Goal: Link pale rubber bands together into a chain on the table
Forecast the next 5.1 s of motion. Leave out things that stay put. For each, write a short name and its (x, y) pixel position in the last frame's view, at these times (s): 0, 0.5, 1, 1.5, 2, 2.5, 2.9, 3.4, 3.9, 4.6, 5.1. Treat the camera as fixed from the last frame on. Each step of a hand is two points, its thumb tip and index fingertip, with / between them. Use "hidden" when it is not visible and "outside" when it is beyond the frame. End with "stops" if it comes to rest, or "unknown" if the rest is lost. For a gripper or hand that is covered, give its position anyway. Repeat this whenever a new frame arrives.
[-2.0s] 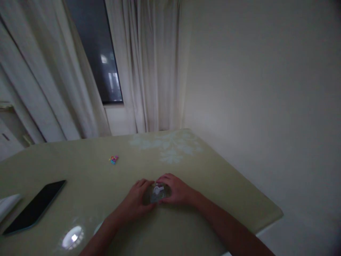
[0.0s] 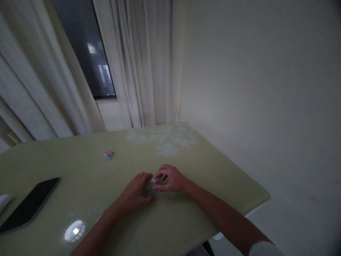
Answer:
clear plastic box: (154, 188) (155, 185) (147, 181) (137, 174) (136, 172) (141, 173) (134, 169) (128, 171) stops
bunch of small white clips: (156, 179) (163, 171) (170, 163) (175, 158) (176, 154) stops
pile of pale rubber bands: hidden (156, 186) (148, 182) (138, 174) (137, 172) (142, 175) (144, 177) (145, 179) (148, 180) stops
left hand: (151, 196)/(154, 178) (151, 195)/(149, 166) (144, 190)/(144, 173) (137, 180)/(134, 167) (136, 175)/(136, 163) (134, 177)/(143, 168) (132, 174)/(136, 163) (130, 171)/(122, 166) (149, 187)/(146, 173) (144, 180)/(148, 175) (147, 177)/(148, 180)
right hand: (153, 190)/(155, 180) (160, 167)/(157, 166) (181, 155)/(178, 156) (173, 160)/(168, 154) (139, 176)/(136, 164) (143, 181)/(142, 170) (139, 185)/(142, 170) (150, 175)/(147, 174) (150, 184)/(149, 178) (152, 189)/(150, 176) (150, 175)/(149, 171)

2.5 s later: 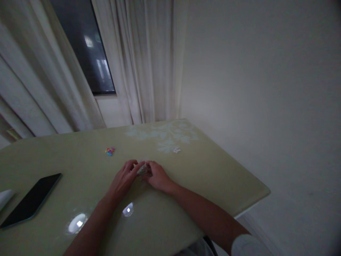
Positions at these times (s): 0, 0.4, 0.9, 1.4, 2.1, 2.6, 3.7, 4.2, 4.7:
clear plastic box: (142, 169) (135, 165) (129, 167) stops
pile of pale rubber bands: (143, 171) (145, 173) (146, 175) (149, 176) (151, 178) (151, 176) (146, 178) (152, 176) (155, 177)
left hand: (135, 173)/(144, 164) (133, 170)/(137, 159) (131, 167)/(122, 162) (150, 182)/(147, 169) (145, 176)/(149, 172) (148, 173)/(149, 176) (145, 183)/(148, 176) (144, 176)/(148, 170) (147, 174)/(151, 173)
right hand: (144, 177)/(143, 166) (140, 181)/(143, 166) (151, 171)/(147, 170) (151, 180)/(149, 174) (153, 185)/(151, 172) (151, 171)/(150, 167) (148, 178)/(148, 178) (150, 185)/(149, 173) (154, 177)/(153, 167)

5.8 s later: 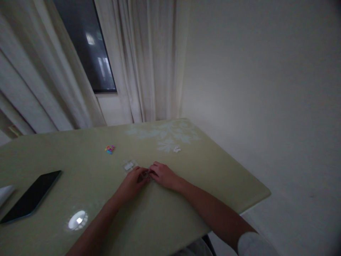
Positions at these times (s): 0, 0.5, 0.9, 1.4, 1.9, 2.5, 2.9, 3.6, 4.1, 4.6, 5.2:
pile of pale rubber bands: (145, 176) (148, 176) (155, 177) (151, 177) (149, 179) (150, 181) (151, 181) (150, 183) (150, 186) stops
left hand: (148, 177)/(149, 175) (148, 181)/(149, 170) (148, 176)/(150, 178) (138, 190)/(143, 176) (149, 179)/(150, 178) (149, 173)/(150, 176) (147, 172)/(149, 172) (142, 179)/(145, 178) (139, 193)/(140, 193) (147, 179)/(147, 182) (149, 175)/(148, 178)
right hand: (149, 175)/(148, 175) (150, 183)/(148, 170) (154, 173)/(151, 172) (161, 184)/(155, 170) (153, 179)/(152, 178) (153, 171)/(150, 172) (152, 169)/(152, 169) (152, 170)/(151, 171) (152, 175)/(150, 174) (152, 176)/(151, 175) (150, 177)/(152, 177)

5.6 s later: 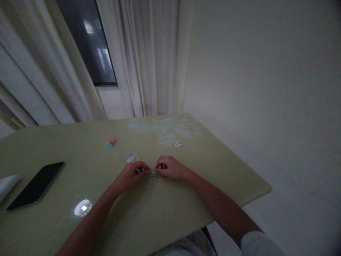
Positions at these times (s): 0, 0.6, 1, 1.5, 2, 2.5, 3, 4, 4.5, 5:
pale rubber band chain: (152, 170) (154, 168) (153, 168) (153, 167) (152, 169) (152, 170) (153, 173) (153, 178) (151, 174) (150, 161)
left hand: (148, 170)/(149, 172) (153, 169)/(153, 169) (152, 167)/(151, 169) (151, 167)/(151, 167) (152, 170)/(150, 172) (153, 172)/(152, 171) (149, 172)/(148, 174) (146, 177)/(146, 181) (139, 162)/(134, 178) (144, 156)/(139, 164)
right hand: (154, 172)/(156, 171) (154, 167)/(157, 166) (154, 168)/(156, 167) (153, 174)/(157, 170) (153, 176)/(156, 171) (153, 173)/(154, 174) (156, 176)/(158, 174) (158, 181)/(160, 180) (158, 176)/(161, 175) (157, 162)/(161, 163)

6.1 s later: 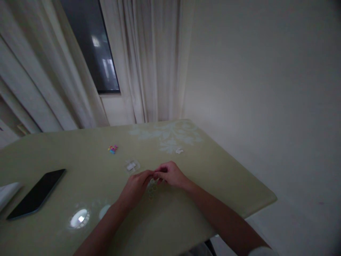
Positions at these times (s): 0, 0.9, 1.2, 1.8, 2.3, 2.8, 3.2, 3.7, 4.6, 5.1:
pale rubber band chain: hidden (156, 183) (157, 188) (158, 191) (159, 194) (159, 194) (156, 182) (155, 173) stops
left hand: (153, 176)/(157, 177) (151, 186)/(155, 184) (151, 190)/(155, 191) (152, 194)/(155, 196) (154, 192)/(154, 200) (155, 192)/(154, 199) (146, 167)/(146, 167) (154, 173)/(157, 172) (154, 175)/(156, 171) (152, 172)/(152, 172)
right hand: (151, 175)/(153, 177) (158, 183)/(158, 184) (159, 188)/(160, 189) (161, 191)/(162, 192) (161, 193)/(165, 198) (162, 193)/(165, 199) (158, 172)/(157, 174) (154, 172)/(155, 172) (154, 173)/(155, 171) (153, 176)/(152, 172)

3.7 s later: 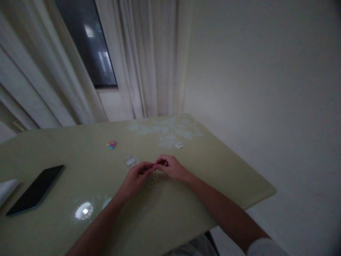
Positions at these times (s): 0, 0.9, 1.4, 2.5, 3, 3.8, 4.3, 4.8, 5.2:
pale rubber band chain: (154, 168) (153, 168) (152, 168) (147, 170) (146, 167) (147, 166) (148, 168) (151, 169) (151, 171)
left hand: (154, 169)/(156, 167) (154, 170)/(155, 166) (152, 167)/(152, 167) (146, 165)/(143, 166) (146, 165)/(146, 164) (147, 165)/(144, 165) (148, 165)/(145, 165) (149, 169)/(150, 168) (153, 172)/(152, 171)
right hand: (154, 167)/(155, 167) (153, 168)/(155, 166) (153, 171)/(151, 168) (153, 176)/(152, 173) (153, 175)/(152, 173) (153, 179)/(155, 176) (156, 175)/(156, 175) (153, 166)/(154, 167) (151, 172)/(152, 170)

